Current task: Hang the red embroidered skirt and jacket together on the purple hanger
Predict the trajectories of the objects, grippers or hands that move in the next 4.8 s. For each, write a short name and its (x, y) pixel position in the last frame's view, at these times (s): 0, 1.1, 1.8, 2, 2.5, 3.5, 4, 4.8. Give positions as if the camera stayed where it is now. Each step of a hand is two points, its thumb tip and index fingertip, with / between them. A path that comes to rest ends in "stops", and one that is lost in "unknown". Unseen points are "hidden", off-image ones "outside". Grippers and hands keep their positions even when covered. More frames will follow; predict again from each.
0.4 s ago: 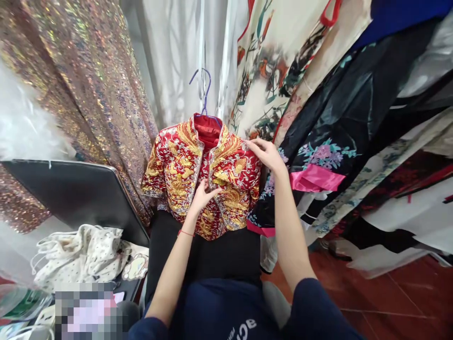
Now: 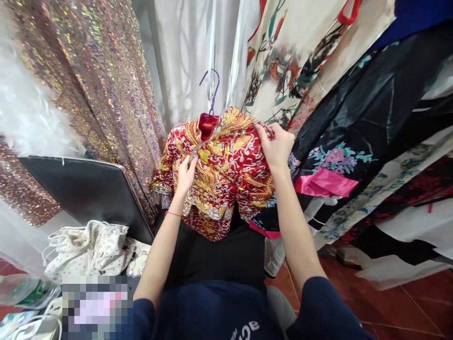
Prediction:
red and gold embroidered jacket: (214, 172) (210, 173) (210, 168) (210, 163) (213, 162) (211, 169) (210, 171) (209, 174)
left hand: (198, 159)/(199, 164) (198, 197)/(199, 198) (208, 210)/(207, 214) (197, 214)/(198, 217) (205, 223)/(204, 224) (208, 224)/(208, 224) (208, 222)/(209, 220) (212, 221)/(212, 229)
right hand: (257, 127)/(261, 135) (224, 166)/(242, 146) (213, 215)/(210, 217) (213, 219)/(212, 221) (214, 219)/(216, 222) (208, 229)/(220, 218) (212, 223)/(226, 217) (215, 221)/(219, 231)

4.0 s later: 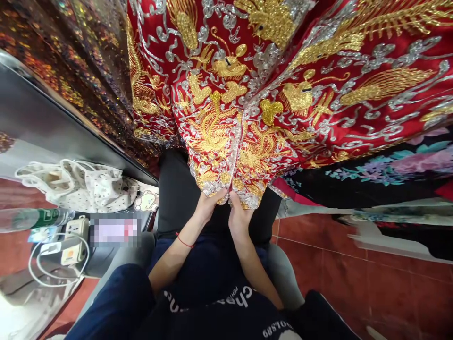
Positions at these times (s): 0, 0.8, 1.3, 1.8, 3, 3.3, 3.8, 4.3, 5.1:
red and gold embroidered jacket: (244, 99) (241, 107) (242, 104) (242, 101) (247, 89) (250, 90) (252, 86) (270, 70) (252, 96)
left hand: (227, 190)/(225, 182) (233, 190)/(229, 197) (232, 188)/(227, 189) (225, 186)/(220, 183) (219, 183)/(214, 177) (221, 187)/(218, 181) (220, 186)/(216, 180) (221, 187)/(216, 196) (230, 161)/(231, 166)
right hand: (231, 192)/(249, 180) (236, 189)/(238, 199) (233, 191)/(235, 195) (226, 186)/(224, 207) (219, 189)/(213, 201) (223, 189)/(220, 197) (224, 181)/(225, 190) (245, 142)/(235, 155) (235, 151)/(230, 157)

